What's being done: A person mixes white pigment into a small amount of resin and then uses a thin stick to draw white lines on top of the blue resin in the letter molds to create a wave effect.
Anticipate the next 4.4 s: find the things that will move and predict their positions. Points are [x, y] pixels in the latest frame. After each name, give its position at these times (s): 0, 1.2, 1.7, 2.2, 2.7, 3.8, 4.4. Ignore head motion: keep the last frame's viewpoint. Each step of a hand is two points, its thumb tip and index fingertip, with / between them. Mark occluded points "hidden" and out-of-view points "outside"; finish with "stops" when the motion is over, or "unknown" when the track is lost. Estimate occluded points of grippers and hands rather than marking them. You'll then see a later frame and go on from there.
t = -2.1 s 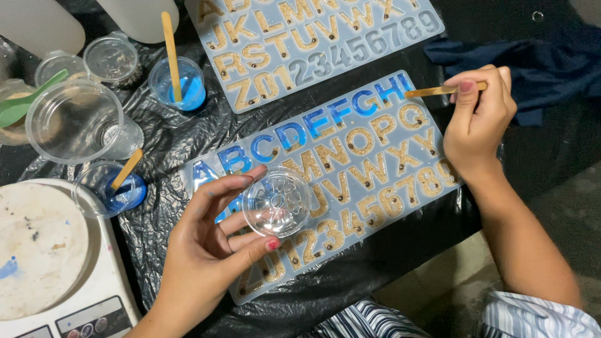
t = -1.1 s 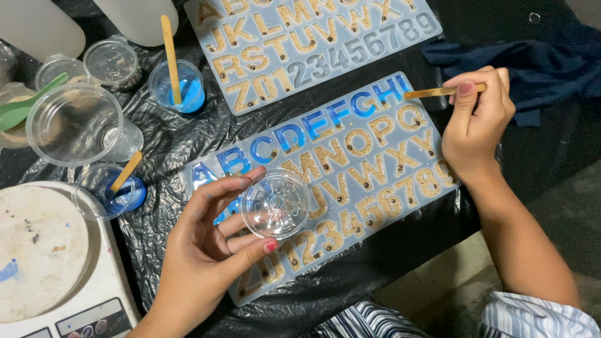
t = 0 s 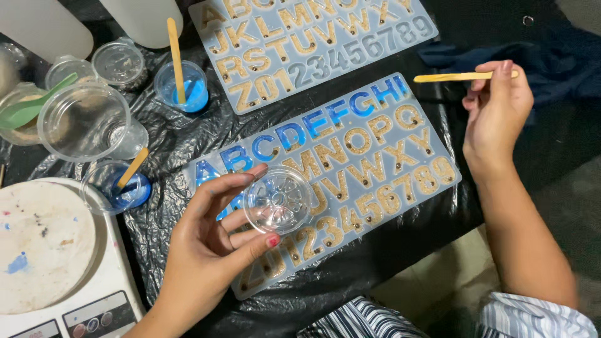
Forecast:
small clear plastic lid: [278, 200] [265, 298] [259, 290] [245, 287] [248, 294] [194, 284] [171, 249]
wooden popsicle stick: [466, 76] [311, 296] [298, 281] [296, 289] [328, 294] [285, 284] [249, 201]
left hand: [270, 238]/[251, 185] [265, 337]/[240, 269] [263, 334]/[240, 258] [254, 328]/[226, 257] [255, 332]/[233, 263] [208, 325]/[175, 255] [187, 273]/[154, 230]
right hand: [507, 63]/[483, 73] [336, 298]/[328, 293] [320, 282]/[311, 279] [319, 284]/[305, 287] [334, 272]/[333, 289] [312, 302]/[297, 290] [267, 191]/[255, 196]

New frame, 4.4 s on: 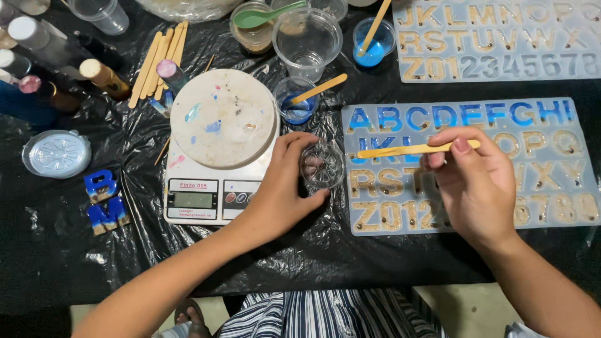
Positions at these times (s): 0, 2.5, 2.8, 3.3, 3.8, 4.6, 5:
wooden popsicle stick: [419, 149] [354, 199] stops
small white bottle with white cap: hidden outside outside [110, 131] [97, 126] [90, 123] [230, 175]
thin wooden skewer: [183, 111] [183, 111] [183, 111] [183, 111] [206, 102] [266, 11] [384, 175]
left hand: [327, 191]/[320, 144] outside outside [125, 149]/[87, 120] [110, 141]/[68, 116] [95, 138]/[76, 113] [220, 199]/[232, 153]
right hand: [455, 142]/[436, 144] [444, 201]/[431, 168] [413, 184]/[395, 162] [157, 29]/[162, 31] [214, 43]/[213, 64] [274, 35]/[275, 30] [336, 210]/[332, 212]

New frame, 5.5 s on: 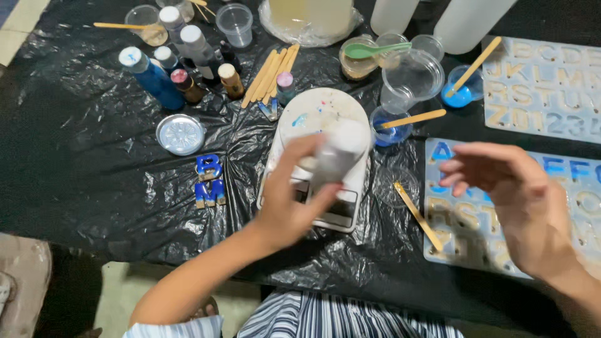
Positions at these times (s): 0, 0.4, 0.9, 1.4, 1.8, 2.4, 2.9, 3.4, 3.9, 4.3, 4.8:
small white bottle with white cap: [335, 161] [100, 61] [111, 59] [111, 59] [111, 59] [111, 59] [111, 59] [111, 59] hidden hidden hidden
thin wooden skewer: [501, 189] [522, 187] hidden hidden hidden [506, 239] [464, 235] [464, 242] [505, 226] [540, 212] [497, 193]
small flip-top pot of white pigment: hidden hidden hidden hidden hidden [277, 101] [410, 189] [407, 199] [418, 234] [402, 205] [398, 198]
left hand: [336, 185]/[324, 145] [121, 74]/[89, 58] [124, 71]/[106, 34] [137, 62]/[139, 64] [127, 69]/[149, 56] [280, 121]/[278, 70] [409, 217]/[410, 171] [403, 219]/[408, 181] [409, 251]/[430, 195] [393, 222]/[395, 175] [391, 218]/[391, 166]
right hand: [540, 190]/[458, 153] [553, 234]/[511, 206] [505, 212]/[502, 220] [508, 221]/[508, 232] [503, 227]/[502, 220] [472, 215]/[453, 201] [429, 204]/[428, 190] [429, 213]/[425, 198] [470, 181]/[447, 175] [551, 197]/[511, 204] [514, 197]/[517, 193]

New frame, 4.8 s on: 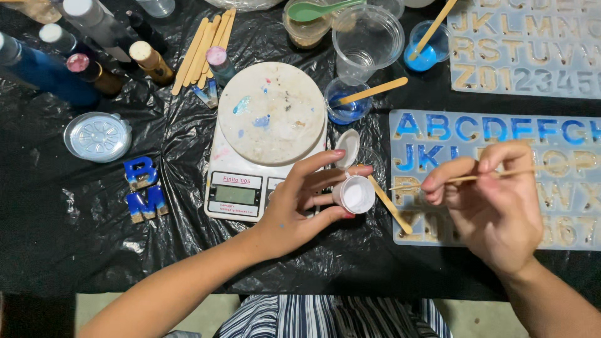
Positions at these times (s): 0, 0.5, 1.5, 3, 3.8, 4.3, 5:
thin wooden skewer: [464, 178] [474, 210] [459, 158] [443, 164] [458, 155] [463, 155] [458, 168]
small flip-top pot of white pigment: [355, 194] [357, 199] [357, 198] [356, 196] [351, 185] [331, 168] [332, 169]
left hand: [351, 216]/[343, 159] [353, 218]/[349, 168] [352, 215]/[344, 166] [351, 215]/[336, 168] [351, 207]/[335, 158] [331, 189]/[300, 141] [333, 189]/[302, 140]
right hand: [483, 178]/[486, 173] [439, 203]/[469, 198] [449, 163]/[459, 158] [431, 169]/[440, 163] [456, 152]/[464, 152] [430, 155]/[454, 154] [410, 169]/[429, 161]

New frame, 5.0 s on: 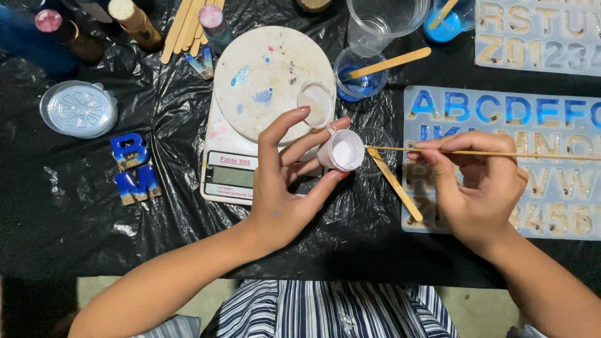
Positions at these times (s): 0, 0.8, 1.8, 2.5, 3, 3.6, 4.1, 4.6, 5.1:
thin wooden skewer: [483, 153] [482, 159] [479, 163] [477, 169] [480, 171] [498, 168] [498, 170] [489, 161] [519, 140]
small flip-top pot of white pigment: [343, 151] [343, 151] [343, 151] [344, 151] [343, 153] [276, 77] stops
left hand: [343, 174]/[310, 118] [345, 175]/[310, 119] [344, 175]/[309, 119] [343, 175]/[308, 119] [341, 174]/[276, 98] [275, 95]/[275, 75] [269, 87]/[282, 66] [283, 87]/[286, 48] [428, 224]/[436, 217]
right hand: [427, 152]/[451, 144] [429, 155]/[444, 149] [426, 157]/[435, 151] [426, 163]/[429, 158] [424, 165]/[432, 160] [439, 162]/[456, 160] [438, 162]/[458, 160] [431, 157]/[444, 154] [453, 139]/[469, 136]

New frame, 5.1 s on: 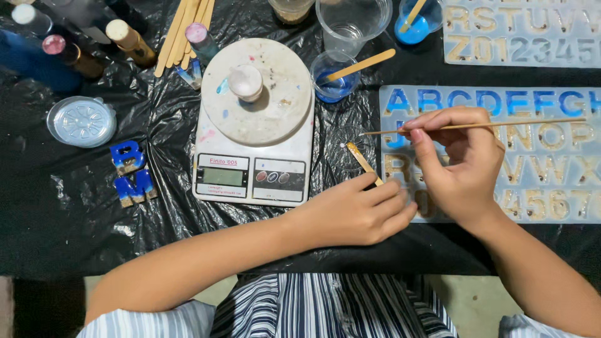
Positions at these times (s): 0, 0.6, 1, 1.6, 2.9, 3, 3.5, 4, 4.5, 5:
small clear plastic lid: [354, 151] [354, 151] [354, 151] [354, 151] [354, 151] [354, 151] [340, 152] stops
wooden popsicle stick: [374, 176] [320, 157] [313, 147] [307, 45] [340, 10] stops
thin wooden skewer: [473, 126] [472, 139] [478, 140] [482, 140] [428, 172] [433, 175] [429, 189] [409, 196] [409, 206] [419, 198]
left hand: [401, 211]/[409, 204] [317, 172]/[322, 158] [303, 158]/[301, 148] [280, 57]/[269, 49] [354, 177]/[345, 116] [353, 177]/[343, 119] [345, 178]/[329, 111] [346, 182]/[333, 115] [346, 183]/[336, 116] [344, 180]/[329, 116]
right hand: [416, 129]/[429, 125] [415, 142]/[429, 136] [418, 142]/[434, 138] [421, 140]/[437, 137] [391, 159]/[401, 164] [397, 163]/[403, 167] [387, 174]/[394, 177] [377, 183]/[387, 191] [382, 193]/[393, 200] [383, 182]/[394, 192]

